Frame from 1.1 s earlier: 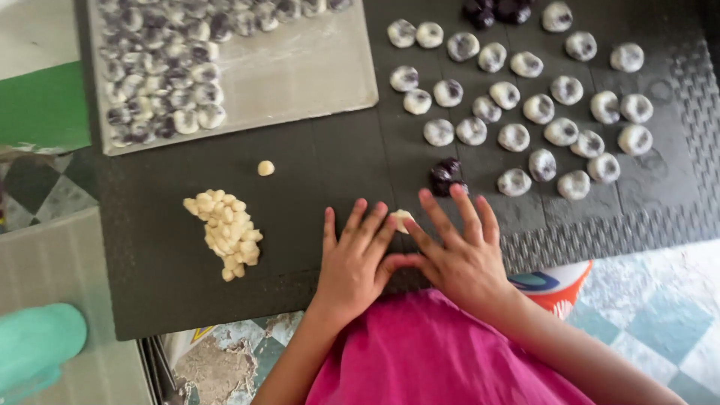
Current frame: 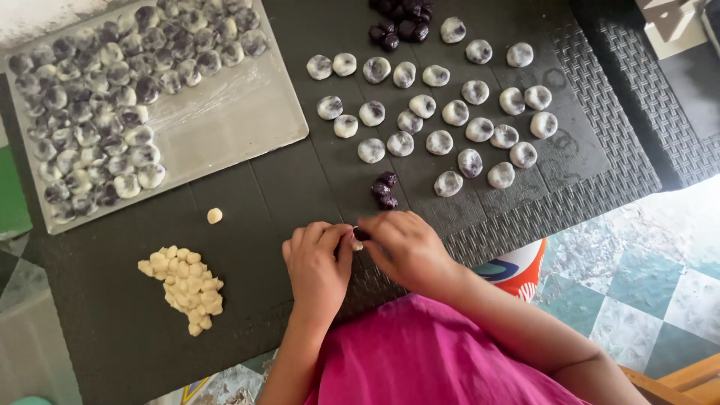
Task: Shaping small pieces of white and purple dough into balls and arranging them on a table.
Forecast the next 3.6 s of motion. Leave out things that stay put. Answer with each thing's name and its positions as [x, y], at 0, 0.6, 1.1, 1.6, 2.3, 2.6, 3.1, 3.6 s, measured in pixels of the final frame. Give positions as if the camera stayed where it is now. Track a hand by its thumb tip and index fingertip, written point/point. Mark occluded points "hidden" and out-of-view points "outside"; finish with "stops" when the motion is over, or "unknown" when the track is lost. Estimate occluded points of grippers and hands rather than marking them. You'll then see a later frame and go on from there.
white dough piece: [356, 242] [349, 254] [363, 229] [352, 250] [355, 262] [355, 264] [357, 258] [357, 258]
left hand: [354, 234]/[350, 232] [344, 257]/[346, 243] [366, 250]/[358, 232] [351, 266]/[356, 252] [339, 266]/[340, 252] [336, 262]/[343, 253] stops
right hand: [363, 242]/[358, 222] [351, 256]/[349, 246] [365, 234]/[364, 231] [362, 253]/[351, 241] [350, 257]/[342, 233] [350, 265]/[341, 233] [576, 93]/[555, 89] outside

